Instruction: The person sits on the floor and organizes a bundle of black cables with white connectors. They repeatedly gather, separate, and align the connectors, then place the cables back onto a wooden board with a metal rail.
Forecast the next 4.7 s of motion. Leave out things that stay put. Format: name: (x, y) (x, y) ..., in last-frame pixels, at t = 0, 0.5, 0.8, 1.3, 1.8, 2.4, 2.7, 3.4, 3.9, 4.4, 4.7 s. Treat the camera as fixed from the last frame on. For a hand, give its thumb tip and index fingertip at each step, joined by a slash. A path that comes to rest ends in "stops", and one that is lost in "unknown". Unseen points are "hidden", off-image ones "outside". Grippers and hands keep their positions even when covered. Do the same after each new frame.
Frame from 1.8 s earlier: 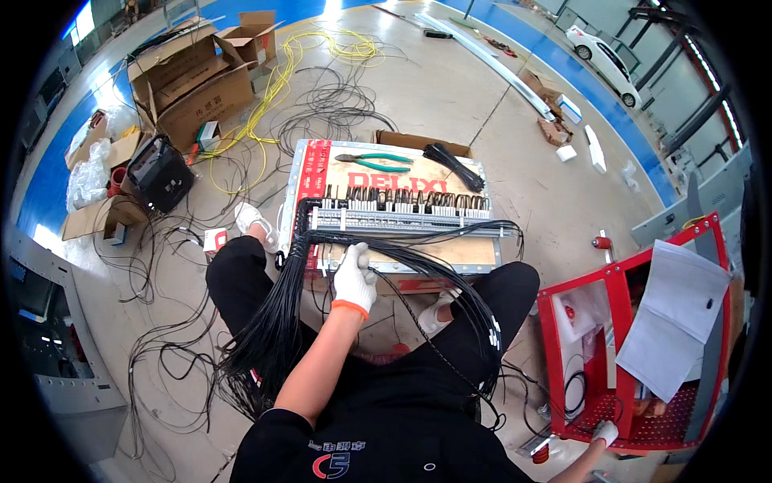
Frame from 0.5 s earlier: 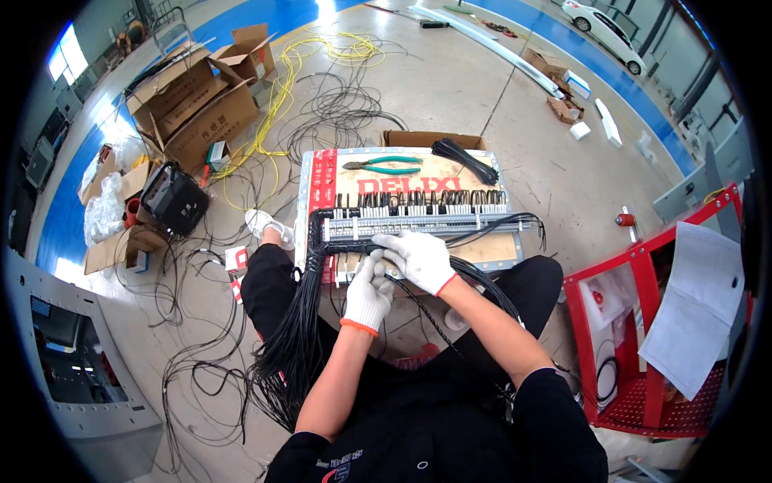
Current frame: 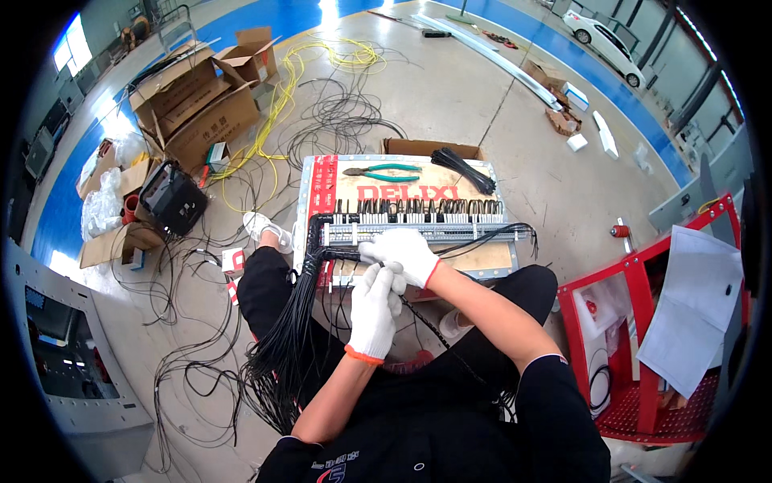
bundle of black cables with white connectors: (359, 254) (421, 267) (391, 260) (436, 273) (454, 279) (445, 279) (449, 278) (434, 274) (461, 281) (454, 274) (455, 279)
black spiral cable wrap strip: (432, 328) (432, 315) (443, 329) (420, 332) (437, 373) (415, 327) (426, 327) (446, 345) (438, 328) (408, 343) (425, 329)
left hand: (386, 268)/(396, 267) (370, 256)/(376, 254) (368, 255)/(373, 269) (362, 252)/(365, 269) (363, 246)/(366, 268) (363, 251)/(366, 271) (365, 251)/(369, 270) (367, 253)/(372, 270) (371, 258)/(378, 277) (377, 294)/(382, 313) (391, 277)/(399, 295)
right hand: (376, 259)/(374, 254) (376, 240)/(378, 242) (401, 264)/(395, 255) (446, 388)/(447, 381) outside (456, 323)/(458, 317) (464, 333)/(461, 321) (558, 415)/(560, 414) (388, 266)/(387, 252) (393, 265)/(375, 251) (381, 263)/(375, 257)

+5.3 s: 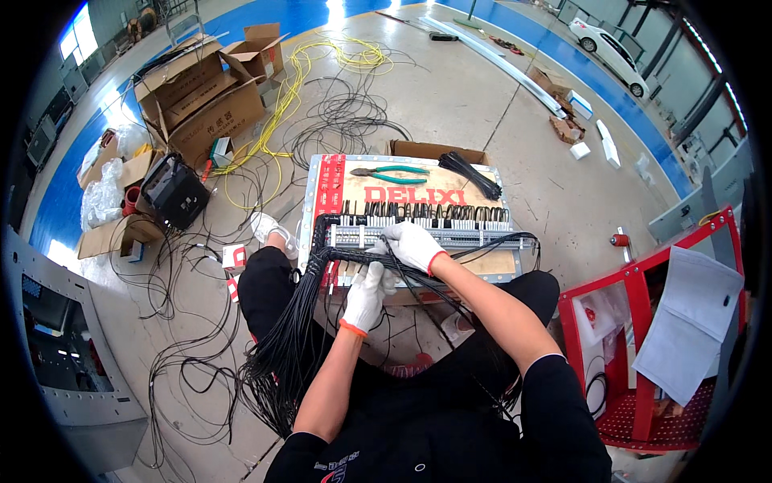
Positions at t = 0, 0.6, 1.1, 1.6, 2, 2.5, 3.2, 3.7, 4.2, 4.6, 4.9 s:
bundle of black cables with white connectors: (416, 275) (427, 277) (456, 284) (450, 285) (438, 274) (444, 290) (454, 298) (462, 302) (459, 300) (437, 279) (458, 286)
black spiral cable wrap strip: (434, 324) (398, 331) (431, 368) (441, 349) (448, 358) (446, 368) (462, 366) (443, 363) (455, 361) (420, 337) (442, 337)
left hand: (381, 263)/(382, 264) (369, 259)/(371, 280) (373, 257)/(373, 274) (368, 256)/(367, 273) (351, 248)/(357, 249) (350, 241)/(346, 263) (354, 249)/(356, 268) (360, 252)/(362, 270) (362, 256)/(365, 273) (384, 290)/(389, 305) (348, 317)/(344, 310)
right hand: (382, 243)/(384, 243) (414, 376)/(418, 360) outside (483, 357)/(491, 357) (501, 364)/(503, 362) unknown

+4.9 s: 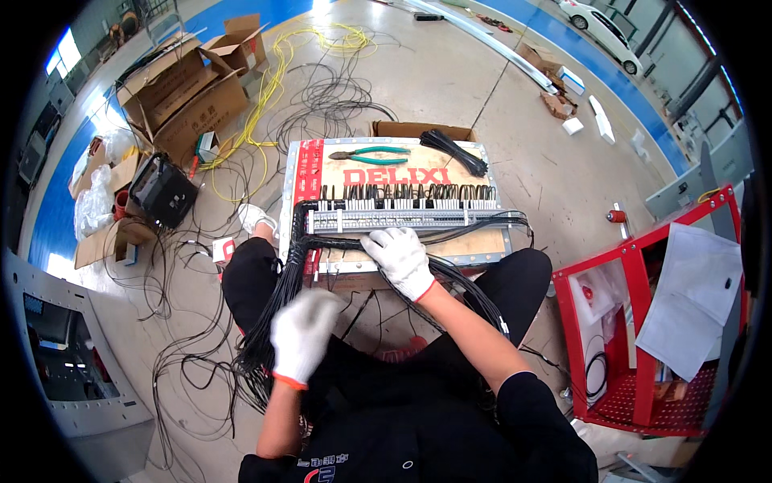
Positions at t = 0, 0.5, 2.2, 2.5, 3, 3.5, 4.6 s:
bundle of black cables with white connectors: (444, 268) (439, 259) (452, 268) (453, 269) (368, 239) (440, 271) (464, 304)
left hand: (328, 305)/(325, 298) (304, 292)/(271, 271) (321, 273)/(293, 248) (369, 269)/(371, 259) (346, 238)/(375, 230) (363, 267)/(359, 253) (464, 372)/(462, 359)
right hand: (375, 253)/(369, 241) (375, 246)/(366, 239) (387, 260)/(385, 241) (387, 258)/(385, 241) (375, 251)/(378, 229) (398, 303)/(387, 283) (477, 373)/(474, 358)

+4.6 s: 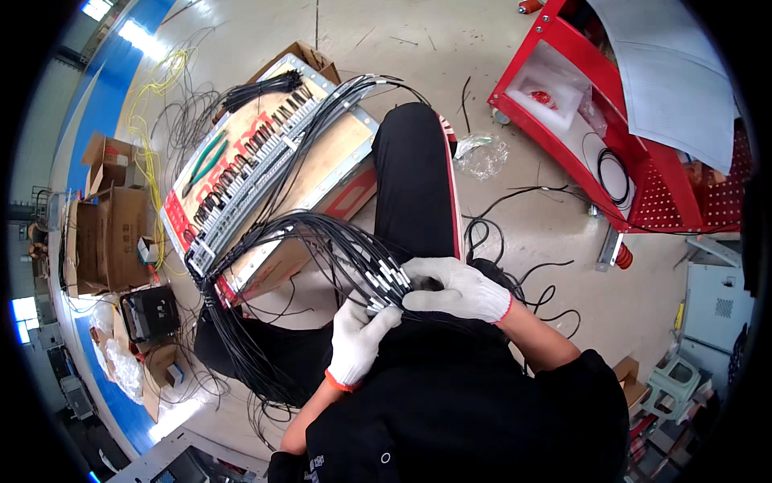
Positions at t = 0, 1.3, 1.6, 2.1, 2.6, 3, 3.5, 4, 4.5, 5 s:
bundle of black cables with white connectors: (344, 237) (344, 235) (343, 235) (344, 231) (344, 229) (344, 234) (342, 238) (333, 252) stops
left hand: (396, 307)/(389, 291) (382, 320)/(374, 309) (398, 315)/(380, 302) (389, 315)/(382, 295) (385, 316)/(377, 304) (394, 333)/(377, 325) (388, 326)/(369, 314) (372, 324)/(358, 305) (368, 321)/(359, 300) (371, 325)/(362, 300)
right hand: (409, 302)/(401, 284) (398, 301)/(393, 286) (397, 301)/(393, 290) (399, 290)/(388, 283) (398, 284)/(384, 278) (398, 293)/(385, 285) (395, 301)/(385, 290) (392, 336)/(376, 303) (395, 309)/(388, 304) (395, 319)/(384, 309)

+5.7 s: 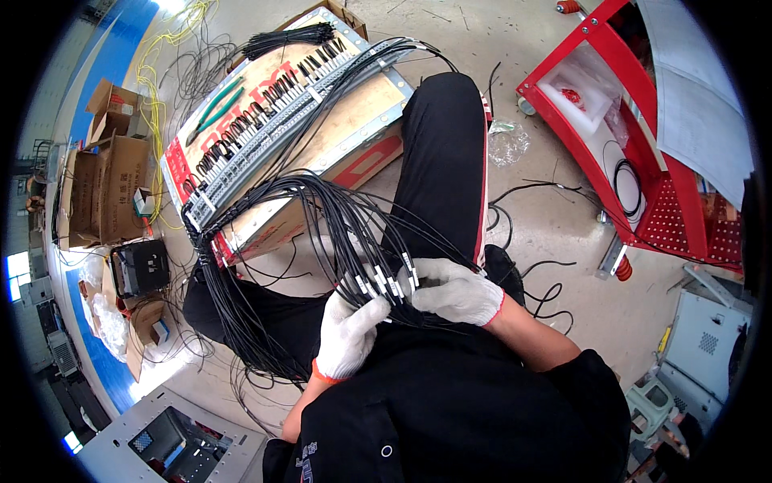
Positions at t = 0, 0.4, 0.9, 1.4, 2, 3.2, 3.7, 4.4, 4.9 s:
left hand: (386, 304)/(381, 274) (386, 305)/(380, 275) (374, 313)/(375, 281) (366, 316)/(371, 283) (370, 320)/(377, 285) (386, 320)/(378, 296) (391, 310)/(375, 273) (395, 307)/(380, 270) (392, 303)/(384, 283)
right hand: (412, 305)/(395, 288) (414, 306)/(388, 284) (402, 307)/(395, 299) (409, 323)/(393, 305) (407, 307)/(384, 283) (401, 284)/(389, 288) (411, 312)/(387, 277) (409, 311)/(395, 276) (410, 311)/(396, 277)

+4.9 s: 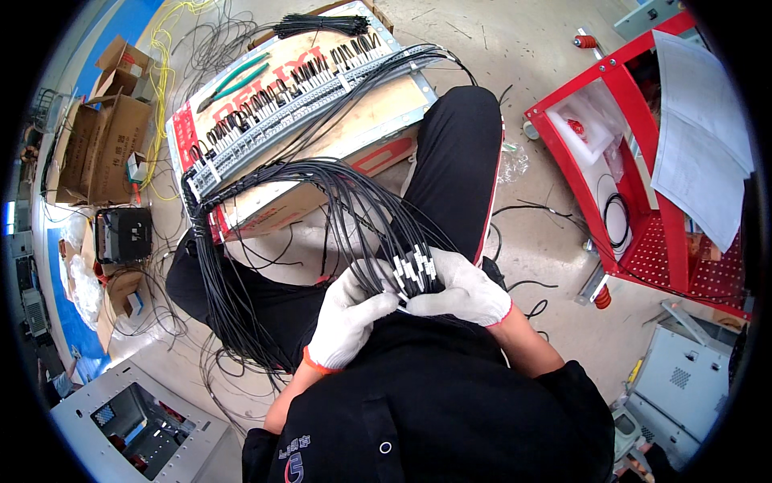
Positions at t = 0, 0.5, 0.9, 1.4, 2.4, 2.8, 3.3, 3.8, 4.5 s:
bundle of black cables with white connectors: (365, 203) (373, 196) (373, 191) (377, 190) (383, 187) (382, 191) (383, 193) (379, 199) (379, 200)
left hand: (395, 297)/(389, 276) (383, 269)/(391, 265) (390, 261)/(389, 254) (383, 262)/(389, 254) (391, 269)/(382, 255) (386, 267)/(380, 257) (384, 269)/(385, 255) (389, 265)/(386, 251) (390, 260)/(393, 262)
right hand: (413, 306)/(401, 272) (425, 282)/(406, 262) (419, 289)/(408, 263) (425, 293)/(408, 248) (417, 276)/(408, 245) (407, 288)/(400, 237) (428, 294)/(402, 248) (413, 285)/(400, 261) (413, 294)/(397, 283)

